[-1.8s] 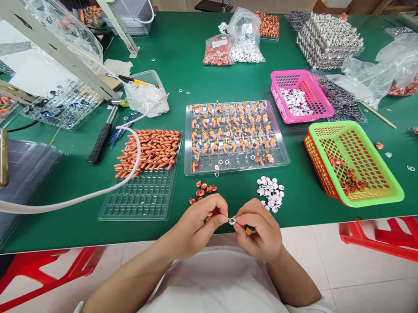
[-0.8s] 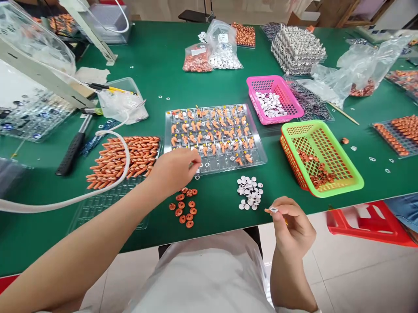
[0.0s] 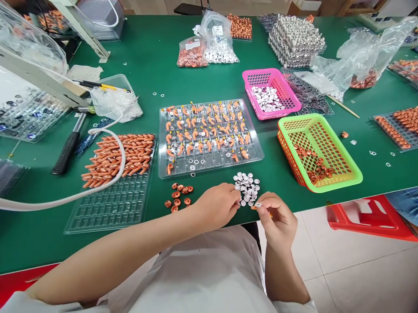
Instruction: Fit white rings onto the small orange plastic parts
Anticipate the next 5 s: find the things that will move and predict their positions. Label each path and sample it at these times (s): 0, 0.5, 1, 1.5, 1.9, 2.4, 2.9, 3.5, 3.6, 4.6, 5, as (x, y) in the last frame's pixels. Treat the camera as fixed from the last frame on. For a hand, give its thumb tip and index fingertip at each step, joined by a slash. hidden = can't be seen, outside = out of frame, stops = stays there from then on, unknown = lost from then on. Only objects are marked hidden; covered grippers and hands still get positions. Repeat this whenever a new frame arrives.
orange plastic part with yellow tab: (266, 212) (239, 224) (214, 225) (214, 209) (213, 210) (214, 209) (213, 210) (205, 209) (205, 209) (207, 206) (205, 211)
small white ring: (206, 184) (217, 196) (196, 206) (197, 206) (200, 208) (200, 208) (199, 208) (198, 208) (198, 209) (200, 207) hidden
left hand: (236, 203)/(236, 207) (217, 197)/(221, 190) (197, 211)/(208, 202) (198, 209)/(201, 205) (198, 209)/(203, 206) (198, 209)/(204, 208) (197, 212)/(203, 209) (198, 209)/(200, 205) stops
right hand: (260, 206)/(261, 209) (230, 218)/(228, 223) (206, 222)/(201, 226) (206, 206)/(207, 213) (206, 208)/(206, 214) (206, 208)/(206, 215) (205, 209)/(206, 215) (207, 214)/(204, 208) (208, 214)/(204, 208) (211, 209)/(207, 204) (208, 213)/(204, 209)

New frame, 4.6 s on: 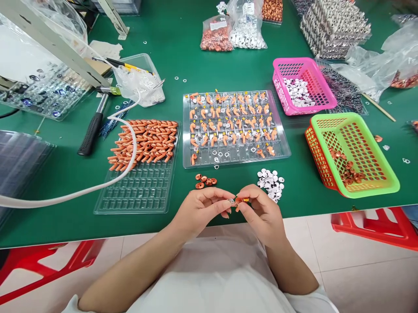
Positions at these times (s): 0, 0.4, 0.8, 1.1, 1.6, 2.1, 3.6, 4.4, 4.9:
orange plastic part with yellow tab: (239, 201) (237, 205) (235, 207) (233, 209) (238, 206) (238, 204) (248, 207) (250, 204) (241, 203)
round orange plastic cap: hidden hidden hidden hidden hidden hidden (205, 186) (231, 199) (232, 197)
left hand: (234, 203)/(235, 201) (232, 201)/(231, 202) (232, 203)/(231, 204) (230, 205)/(230, 208) (226, 207)/(231, 207) (229, 211)/(230, 205) (223, 180)/(226, 178) (235, 203)/(239, 199) (234, 198)/(239, 196)
right hand: (242, 204)/(239, 199) (240, 208)/(236, 203) (239, 209)/(236, 203) (235, 213)/(234, 208) (241, 209)/(239, 204) (241, 206)/(237, 193) (241, 208)/(237, 209) (243, 203)/(242, 208) (239, 197)/(240, 202)

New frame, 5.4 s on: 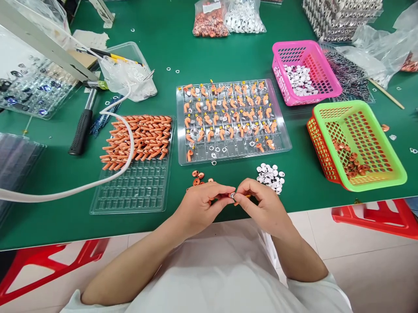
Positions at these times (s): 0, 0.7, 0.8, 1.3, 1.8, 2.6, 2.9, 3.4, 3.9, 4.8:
orange plastic part with yellow tab: (238, 202) (234, 206) (233, 207) (231, 210) (235, 205) (236, 201) (236, 199) (235, 200) (236, 203) hidden
left hand: (230, 196)/(236, 194) (226, 199)/(233, 198) (224, 201)/(232, 199) (224, 203)/(233, 203) (229, 201)/(235, 196) (231, 202)/(235, 202) (228, 199)/(235, 203) (230, 200)/(235, 202) (232, 199)/(234, 198) (231, 204)/(239, 200)
right hand: (237, 196)/(239, 202) (230, 197)/(234, 200) (229, 199)/(233, 203) (228, 200)/(232, 205) (231, 197)/(235, 201) (238, 198)/(238, 194) (237, 196)/(237, 193) (238, 195)/(237, 193) (240, 197)/(238, 197) (236, 202)/(240, 206)

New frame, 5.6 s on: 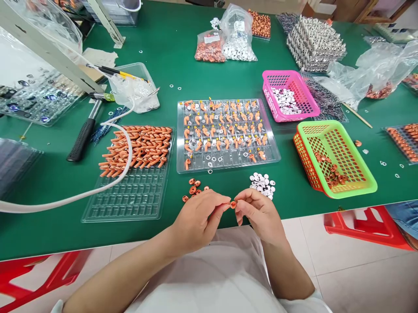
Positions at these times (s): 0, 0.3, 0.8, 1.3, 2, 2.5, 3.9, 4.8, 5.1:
left hand: (223, 206)/(231, 206) (222, 203)/(228, 202) (232, 212)/(237, 207) (231, 205)/(238, 201) (234, 204)/(237, 198) (232, 204)/(235, 200) (230, 203)/(236, 199) (226, 205)/(235, 205) (228, 204)/(235, 201)
right hand: (239, 202)/(236, 202) (241, 203)/(238, 200) (237, 210)/(234, 207) (242, 205)/(235, 204) (240, 206)/(235, 204) (239, 209)/(238, 206) (235, 206)/(231, 204) (232, 208)/(235, 212) (234, 205)/(235, 208)

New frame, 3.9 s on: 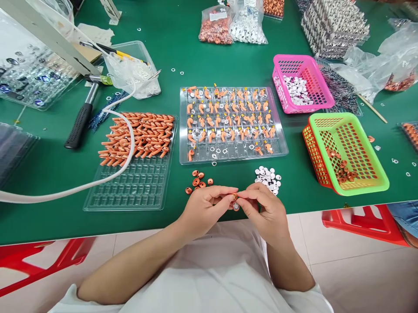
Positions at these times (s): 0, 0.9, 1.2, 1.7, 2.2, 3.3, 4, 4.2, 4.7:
orange plastic part with yellow tab: (235, 198) (234, 199) (235, 198) (235, 197) (234, 190) (240, 190) (243, 189) (243, 188) (241, 203)
round orange plastic cap: (236, 206) hidden hidden hidden (232, 201) (239, 195) (242, 194) (243, 194) (240, 208)
left hand: (235, 197)/(241, 193) (230, 198)/(240, 199) (232, 198)/(240, 195) (231, 198)/(238, 197) (232, 194)/(236, 189) (235, 193)/(241, 188) (234, 200)/(250, 189) (235, 202)/(252, 189) (239, 203)/(241, 204)
right hand: (240, 199)/(236, 197) (237, 201)/(240, 206) (239, 198)/(240, 202) (237, 199)/(240, 204) (232, 211)/(234, 202) (241, 201)/(241, 194) (244, 200)/(243, 195) (245, 201)/(243, 195) (246, 207)/(244, 199)

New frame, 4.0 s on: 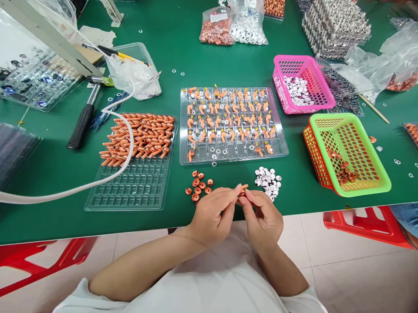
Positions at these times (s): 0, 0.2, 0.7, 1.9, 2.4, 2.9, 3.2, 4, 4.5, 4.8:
orange plastic part with yellow tab: (243, 190) (243, 189) (241, 204) (245, 212) (244, 212) (243, 213) stops
round orange plastic cap: (242, 195) (242, 195) (240, 209) hidden hidden hidden hidden hidden hidden hidden
left hand: (234, 201)/(250, 189) (234, 203)/(252, 190) (239, 203)/(241, 205) (237, 214)/(248, 215) (235, 214)/(247, 215) (234, 215)/(246, 217) (231, 216)/(246, 216) stops
right hand: (244, 201)/(243, 196) (245, 202)/(243, 195) (246, 208)/(244, 200) (246, 218)/(245, 208) (244, 217)/(244, 207) stops

